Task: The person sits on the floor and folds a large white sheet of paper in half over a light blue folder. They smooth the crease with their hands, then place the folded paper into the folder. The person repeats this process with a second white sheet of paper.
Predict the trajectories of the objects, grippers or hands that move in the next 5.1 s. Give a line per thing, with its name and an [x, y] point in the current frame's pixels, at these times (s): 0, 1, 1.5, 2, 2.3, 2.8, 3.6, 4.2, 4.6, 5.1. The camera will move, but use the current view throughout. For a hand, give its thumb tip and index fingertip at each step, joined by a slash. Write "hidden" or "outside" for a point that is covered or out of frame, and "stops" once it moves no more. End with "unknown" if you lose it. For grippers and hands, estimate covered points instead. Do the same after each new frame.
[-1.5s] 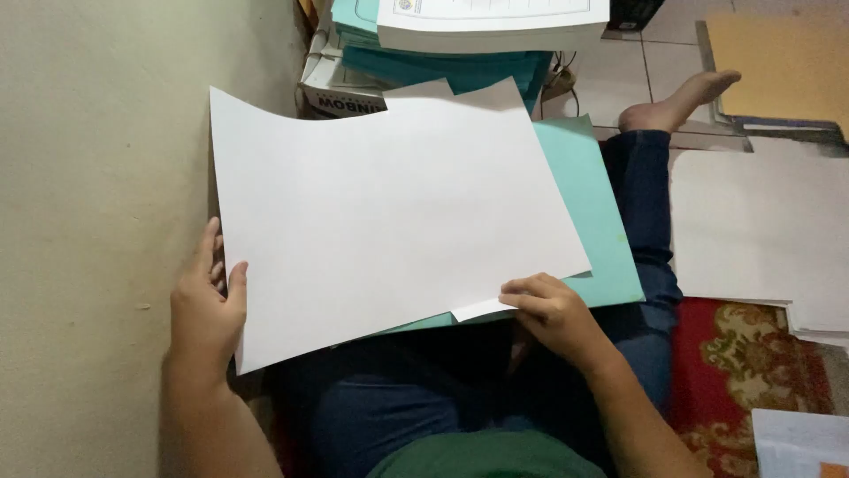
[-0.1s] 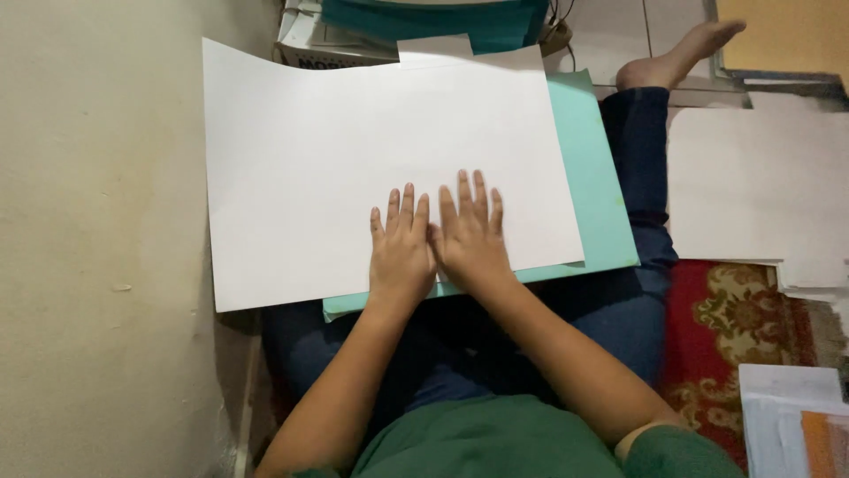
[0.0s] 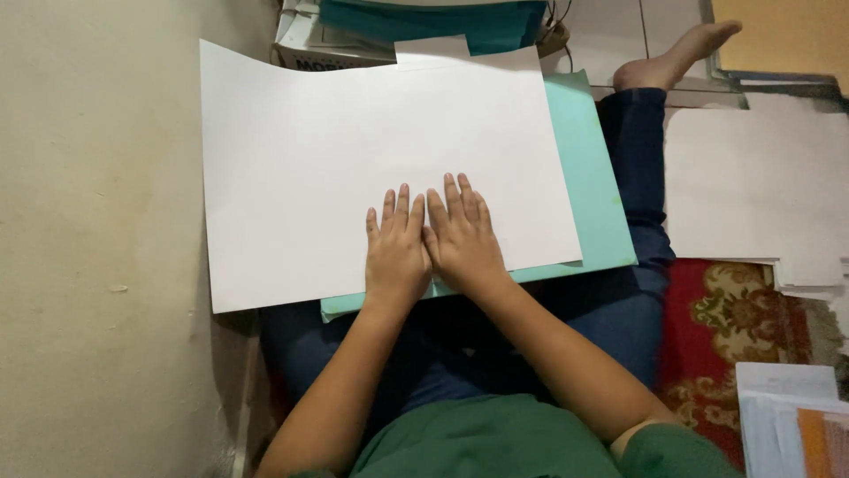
left hand: [422, 233]/[422, 196] [522, 259]/[498, 209] [442, 237]/[427, 201] [486, 241]/[479, 204] [474, 242]/[461, 203] [489, 253]/[486, 215] [508, 240]/[504, 201] [507, 246]/[501, 205] [504, 259]/[504, 220] [361, 273]/[359, 245]
right hand: [422, 230]/[429, 195] [496, 215]/[500, 178] [496, 213]/[500, 180] [499, 212]/[502, 179] [497, 212]/[504, 180] [503, 210]/[508, 178] [519, 206]/[513, 180] [518, 210]/[512, 180] [517, 211]/[512, 181] [450, 278]/[449, 235]

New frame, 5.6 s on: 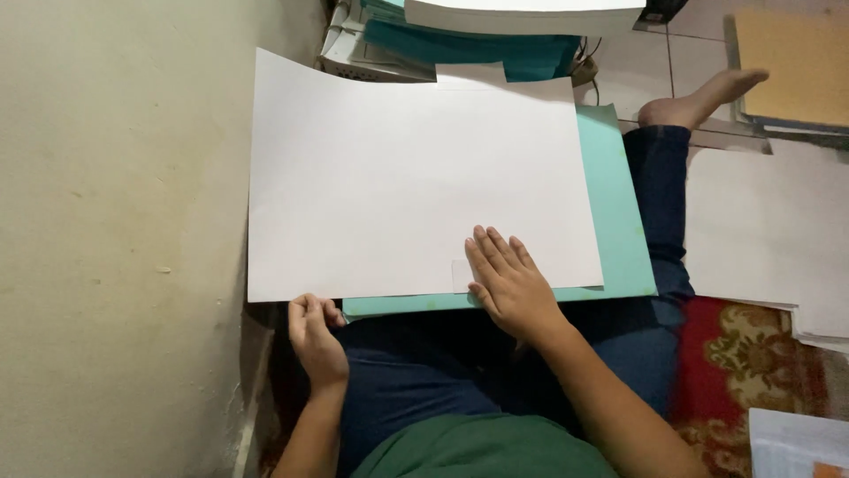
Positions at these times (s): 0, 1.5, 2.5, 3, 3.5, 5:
large white paper folder sheet with printed cover: [421, 189] [340, 207] [320, 202] [318, 203] [320, 201] [326, 205]
left hand: [311, 298]/[323, 306] [426, 327]/[444, 268] [484, 256]/[481, 210] stops
right hand: [466, 285]/[464, 242] [483, 292]/[465, 257] [509, 281]/[491, 245] [491, 251]/[490, 213] [488, 250]/[488, 211] [485, 234]/[485, 197]

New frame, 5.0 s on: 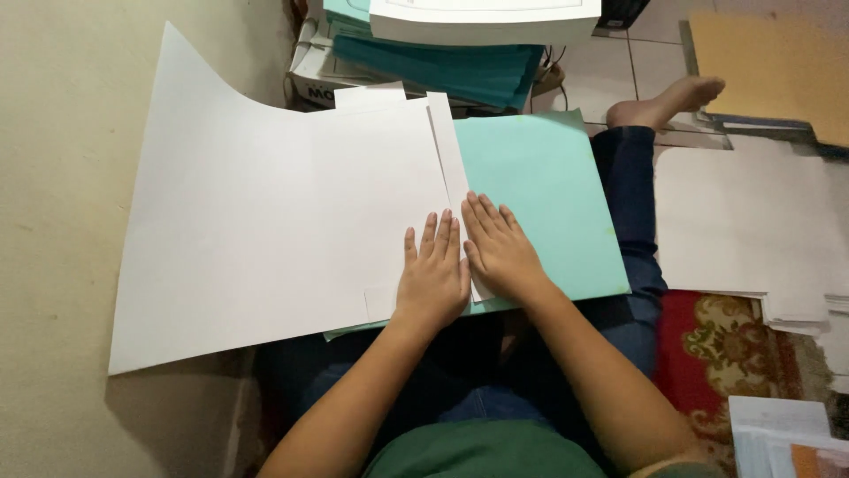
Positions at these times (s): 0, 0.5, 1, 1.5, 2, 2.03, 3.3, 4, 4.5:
large white paper folder sheet with printed cover: [302, 222] [303, 218] [306, 223] [296, 219] [304, 218] [304, 218] [304, 224] [296, 238] [299, 242]
left hand: [465, 262]/[456, 222] [465, 261]/[456, 222] [467, 262]/[456, 224] [473, 212]/[472, 182] [472, 214]/[470, 184] [472, 213]/[470, 184] [471, 195]/[464, 167] [475, 201]/[464, 166] [478, 198]/[467, 163]
right hand: [464, 243]/[463, 207] [462, 229]/[460, 194] [461, 211]/[460, 178] [476, 287]/[473, 248] [475, 287]/[474, 247] [475, 287]/[473, 247] [456, 324]/[469, 254] [482, 311]/[464, 305] [490, 305]/[463, 297]

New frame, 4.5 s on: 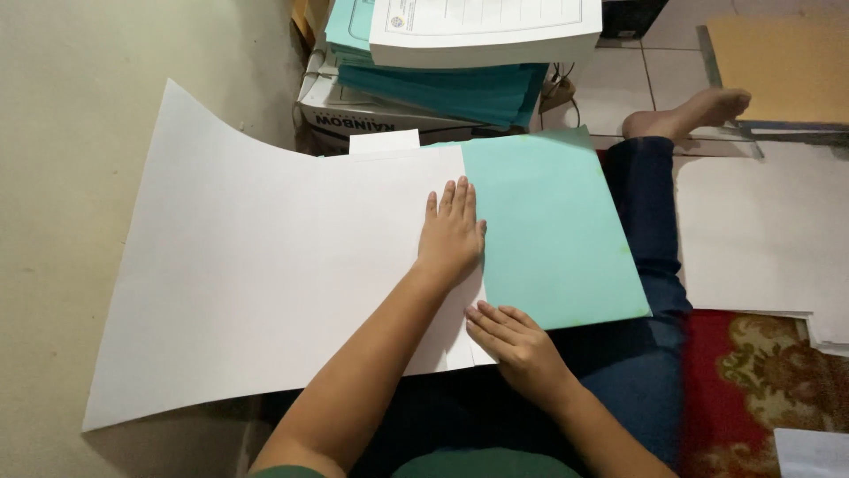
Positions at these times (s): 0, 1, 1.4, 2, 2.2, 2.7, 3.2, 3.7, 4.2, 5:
large white paper folder sheet with printed cover: [302, 271] [304, 269] [299, 267] [311, 274] [334, 265] [489, 264] [456, 255] [443, 251] stops
left hand: [483, 220]/[471, 185] [467, 231]/[470, 200] [474, 176]/[466, 148] [456, 358]/[484, 318] [469, 363]/[502, 327] [367, 304]/[394, 279] [339, 209]/[334, 205] [439, 241]/[407, 207] [407, 228]/[382, 198] [415, 230]/[395, 198]
right hand: [496, 332]/[467, 324] [481, 279]/[470, 241] [502, 341]/[477, 298] [522, 313]/[489, 295] [570, 279]/[555, 262] [685, 233]/[662, 207] [561, 250]/[576, 219] [529, 246]/[540, 216] [495, 232]/[520, 200] [520, 247]/[537, 210]

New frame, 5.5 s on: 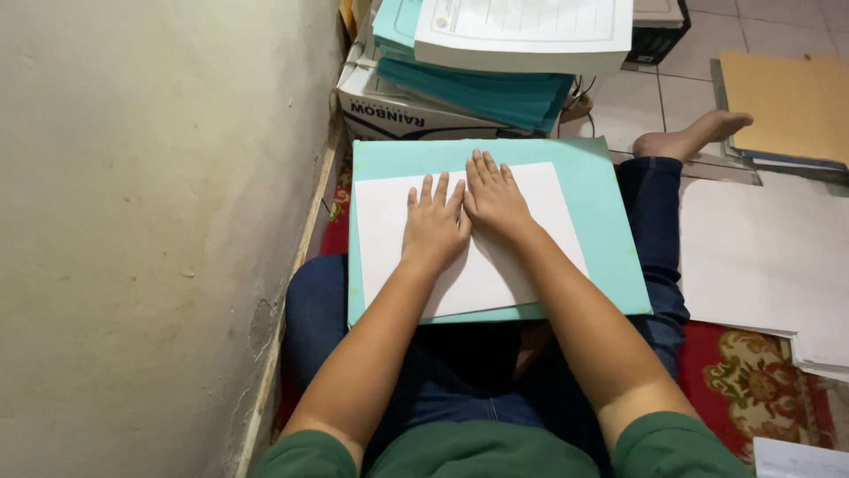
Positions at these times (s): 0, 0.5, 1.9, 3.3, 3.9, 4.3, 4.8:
large white paper folder sheet with printed cover: [468, 240] [467, 239] [469, 238] [475, 228] [473, 230] [473, 214] [475, 214]
left hand: [465, 213]/[462, 184] [449, 207]/[445, 181] [468, 166]/[446, 135] [466, 198]/[467, 173] [416, 272]/[374, 240] [448, 222]/[406, 188] [463, 193]/[454, 163]
right hand: [462, 194]/[470, 162] [478, 189]/[493, 161] [469, 171]/[478, 144] [466, 193]/[481, 166] [549, 266]/[573, 238] [534, 201]/[557, 176] [471, 184]/[480, 156]

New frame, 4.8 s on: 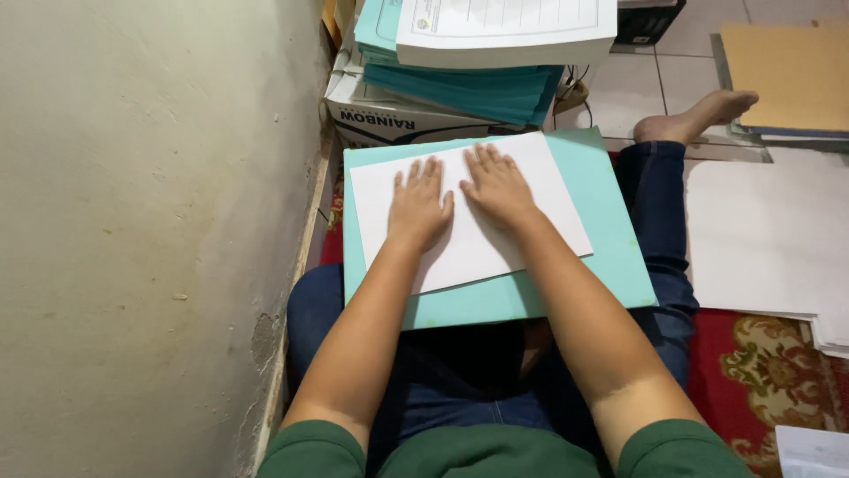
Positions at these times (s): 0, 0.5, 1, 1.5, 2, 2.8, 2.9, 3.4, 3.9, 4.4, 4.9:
large white paper folder sheet with printed cover: [466, 212] [462, 213] [463, 208] [465, 209] [463, 216] [468, 207] [463, 209] [463, 214] [472, 215] [428, 143] [473, 219]
left hand: [450, 193]/[441, 163] [429, 185]/[404, 161] [416, 202]/[381, 179] [423, 198]/[396, 170] [394, 194]/[371, 171] [434, 228]/[405, 198] [431, 230]/[399, 199] [481, 296]/[467, 235] [491, 283]/[491, 230] [390, 240]/[379, 207] [462, 258]/[483, 288]
right hand: [460, 182]/[468, 153] [519, 201]/[546, 173] [520, 202]/[557, 179] [481, 197]/[509, 167] [486, 171]/[510, 145] [537, 214]/[579, 189] [535, 218]/[573, 194] [582, 203]/[584, 188] [592, 201]/[569, 204] [477, 334]/[453, 306] [544, 262]/[527, 263]

